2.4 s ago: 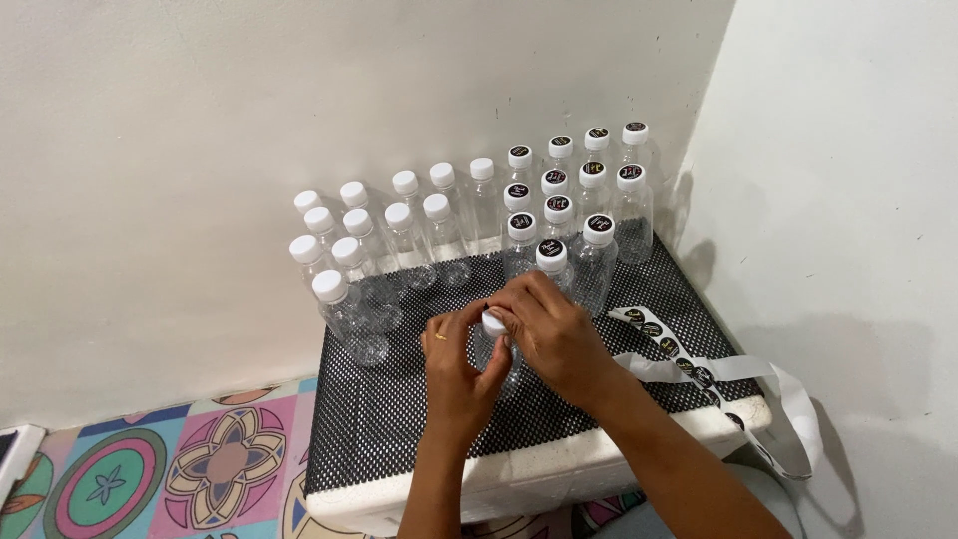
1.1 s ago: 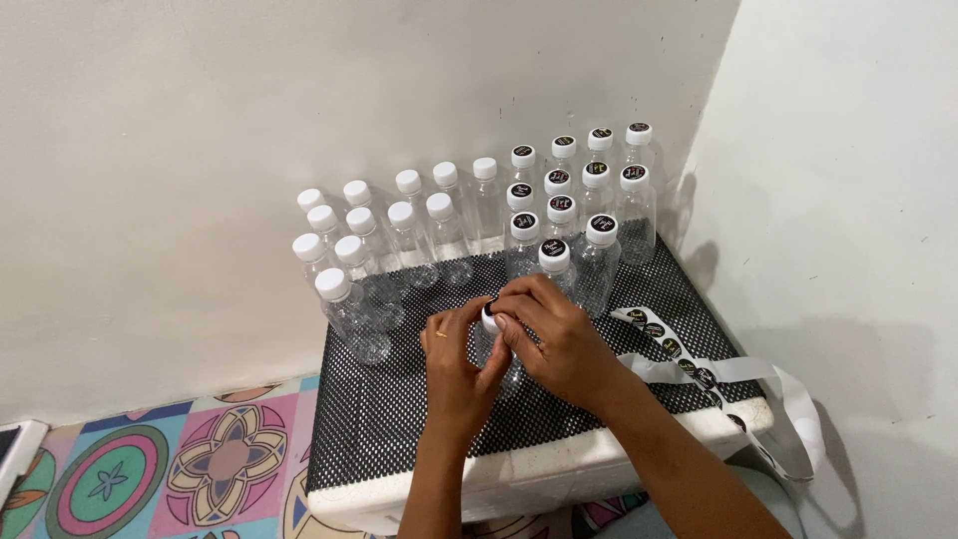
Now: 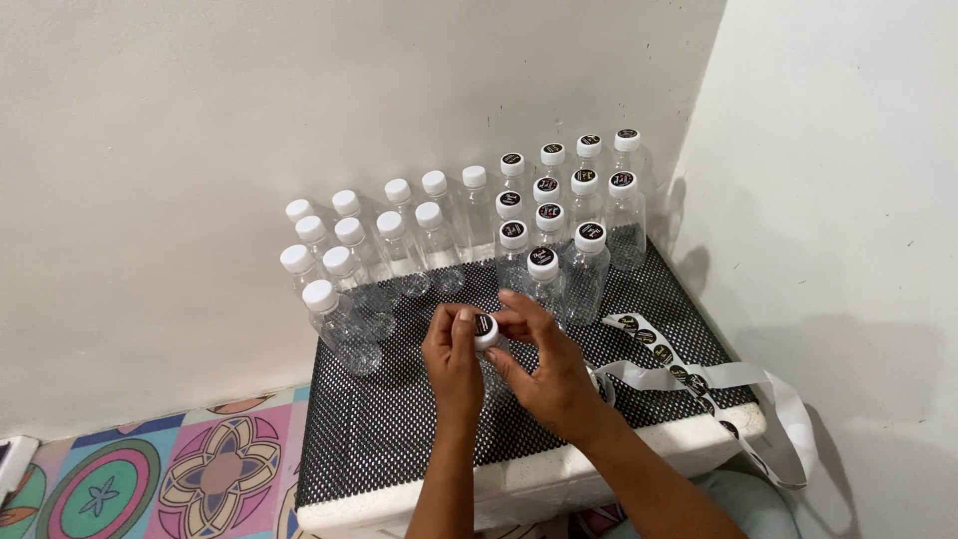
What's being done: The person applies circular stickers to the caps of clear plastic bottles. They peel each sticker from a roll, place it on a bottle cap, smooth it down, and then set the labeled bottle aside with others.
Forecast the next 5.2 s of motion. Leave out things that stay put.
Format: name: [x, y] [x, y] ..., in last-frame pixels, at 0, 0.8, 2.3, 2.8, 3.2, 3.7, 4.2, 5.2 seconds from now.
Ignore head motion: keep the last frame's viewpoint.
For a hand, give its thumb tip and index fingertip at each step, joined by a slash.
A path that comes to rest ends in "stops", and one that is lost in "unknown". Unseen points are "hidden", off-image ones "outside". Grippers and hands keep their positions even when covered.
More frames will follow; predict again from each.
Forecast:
clear plastic bottle with white cap: [488, 362] [486, 363] [493, 342] [479, 341] [473, 349] stops
round black sticker: [482, 325] [479, 333] [485, 311] [469, 308] [462, 312] stops
left hand: [467, 311]/[486, 320] [461, 313]/[482, 326] [467, 304]/[488, 304] [457, 311]/[477, 304] [433, 318]/[470, 314] [434, 315]/[472, 311] [448, 315]/[469, 307] [467, 314]/[477, 312]
right hand: [491, 350]/[502, 296] [470, 310]/[460, 285] [470, 310]/[455, 299] [458, 300]/[443, 296] [453, 297]/[442, 293] [453, 300]/[444, 298] [444, 290]/[436, 295] [456, 296]/[450, 297]

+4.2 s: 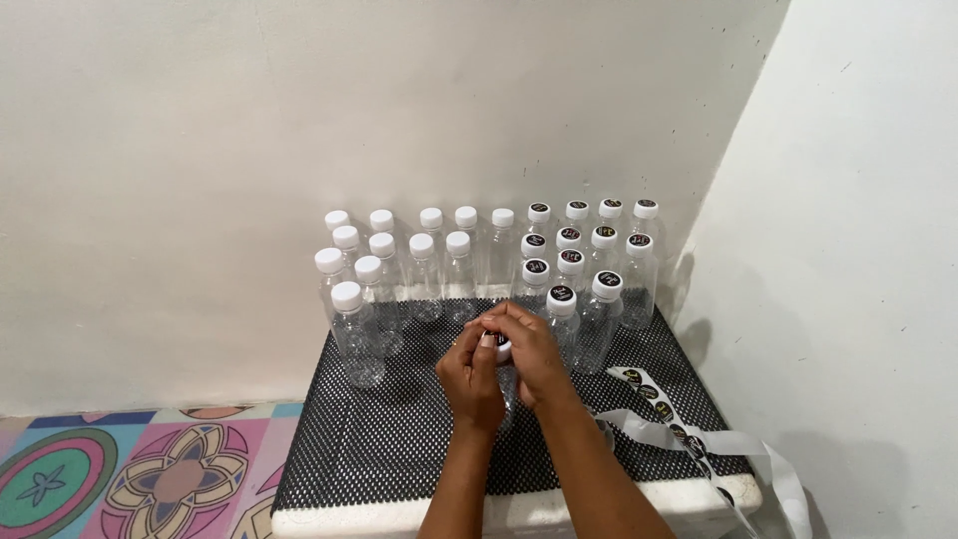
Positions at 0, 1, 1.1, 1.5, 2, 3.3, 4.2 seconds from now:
left hand: [490, 338]/[506, 335] [509, 339]/[514, 341] [505, 338]/[514, 346] [486, 341]/[510, 349] [473, 346]/[504, 361] [507, 335]/[511, 354] [504, 348]/[509, 365]
right hand: [483, 317]/[473, 321] [490, 326]/[483, 327] [499, 323]/[485, 328] [494, 333]/[484, 327] [492, 342]/[482, 335] [517, 346]/[501, 336] [509, 348]/[498, 343]

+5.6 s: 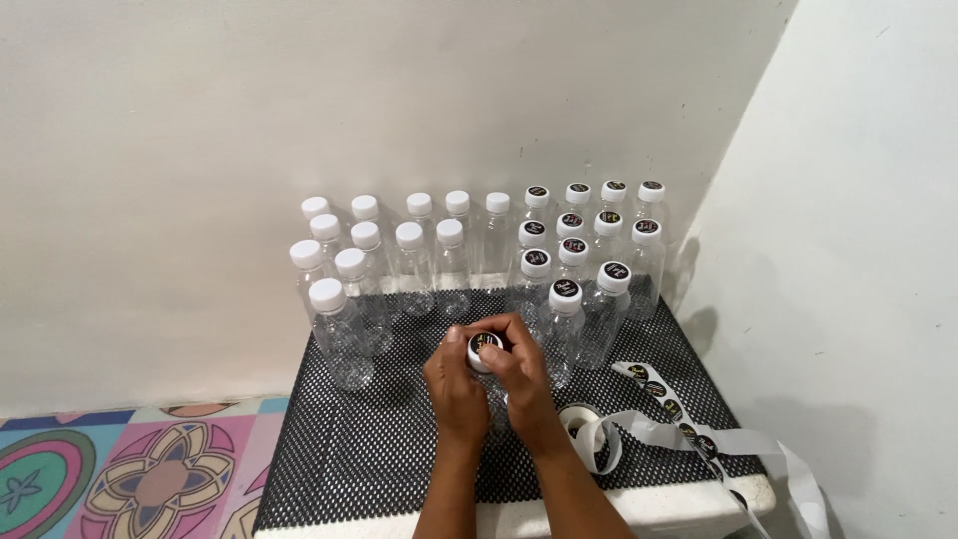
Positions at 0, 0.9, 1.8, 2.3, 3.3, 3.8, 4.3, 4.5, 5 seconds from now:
left hand: [453, 332]/[481, 362] [470, 347]/[507, 349] [477, 351]/[502, 370] [457, 348]/[487, 379] [493, 359]/[508, 354] [466, 355]/[497, 377] [452, 355]/[474, 383] [452, 349]/[493, 367] [470, 355]/[493, 363]
right hand: [484, 349]/[470, 331] [492, 336]/[475, 338] [486, 330]/[468, 341] [488, 349]/[465, 342] [490, 334]/[470, 348] [485, 340]/[460, 343] [473, 365]/[448, 339] [484, 348]/[458, 339] [484, 354]/[454, 341]

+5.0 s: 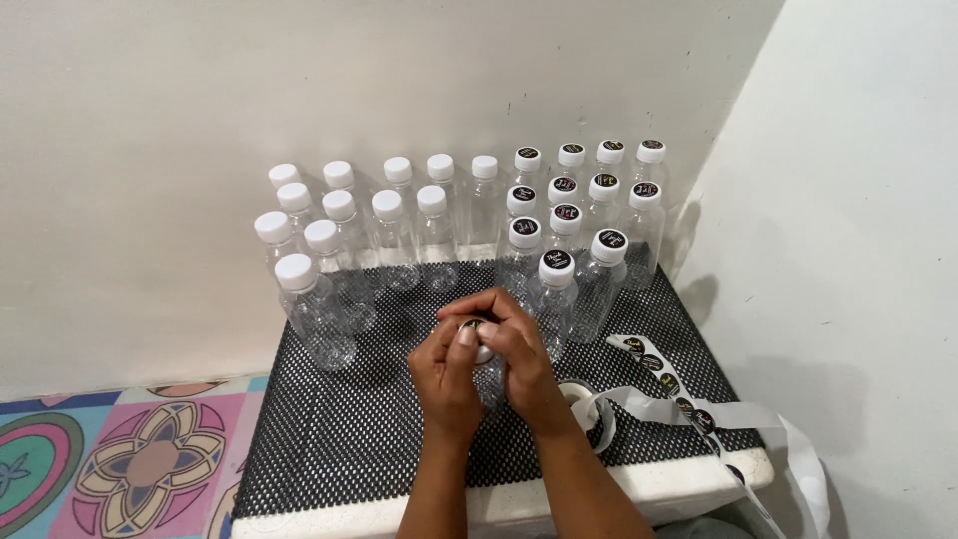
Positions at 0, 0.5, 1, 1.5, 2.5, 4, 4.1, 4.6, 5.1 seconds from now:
left hand: [468, 329]/[492, 337] [449, 328]/[506, 341] [470, 332]/[505, 352] [461, 331]/[497, 355] [461, 327]/[495, 351] [465, 343]/[497, 359] [470, 344]/[501, 355] [453, 338]/[493, 352] [459, 338]/[490, 366]
right hand: [483, 328]/[451, 315] [480, 320]/[465, 309] [496, 309]/[464, 313] [475, 337]/[463, 318] [471, 335]/[451, 312] [472, 319]/[462, 317] [476, 312]/[461, 317] [473, 330]/[456, 315] [473, 336]/[454, 321]

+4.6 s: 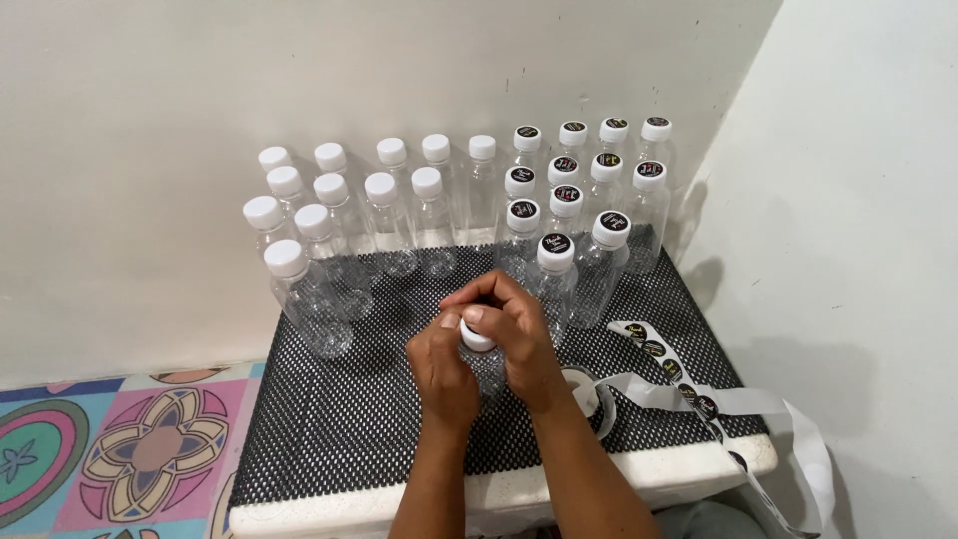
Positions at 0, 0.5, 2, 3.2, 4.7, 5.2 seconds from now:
clear plastic bottle with white cap: [484, 362] [487, 366] [495, 366] [491, 364] [494, 366] [501, 370]
round black sticker: [476, 322] hidden [491, 328] hidden [490, 328] [499, 331]
left hand: [450, 322]/[490, 335] [456, 322]/[488, 349] [469, 325]/[503, 339] [464, 328]/[492, 347] [499, 333]/[501, 352] [488, 337]/[510, 346]
right hand: [469, 313]/[452, 299] [468, 320]/[450, 304] [479, 320]/[457, 305] [469, 318]/[454, 308] [484, 291]/[462, 298] [498, 334]/[469, 314]

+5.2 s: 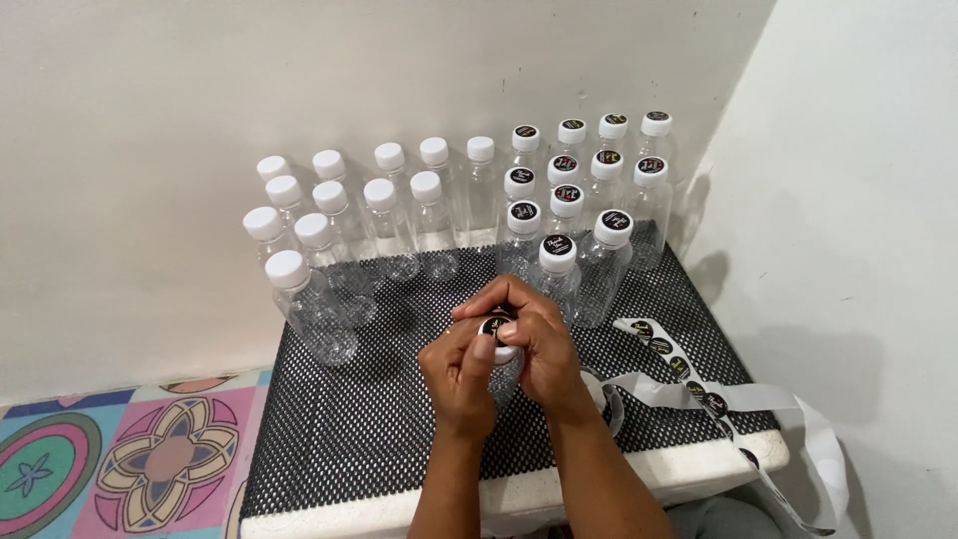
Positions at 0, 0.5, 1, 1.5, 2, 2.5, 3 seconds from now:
left hand: [487, 335]/[510, 344] [436, 333]/[513, 332] [448, 321]/[506, 333] [472, 328]/[500, 345] [476, 326]/[501, 342] [458, 331]/[504, 334] [441, 329]/[508, 328]
right hand: [497, 332]/[468, 313] [495, 327]/[462, 311] [497, 308]/[457, 307] [471, 315]/[452, 306] [477, 314]/[451, 306] [496, 308]/[458, 309] [488, 309]/[459, 308]

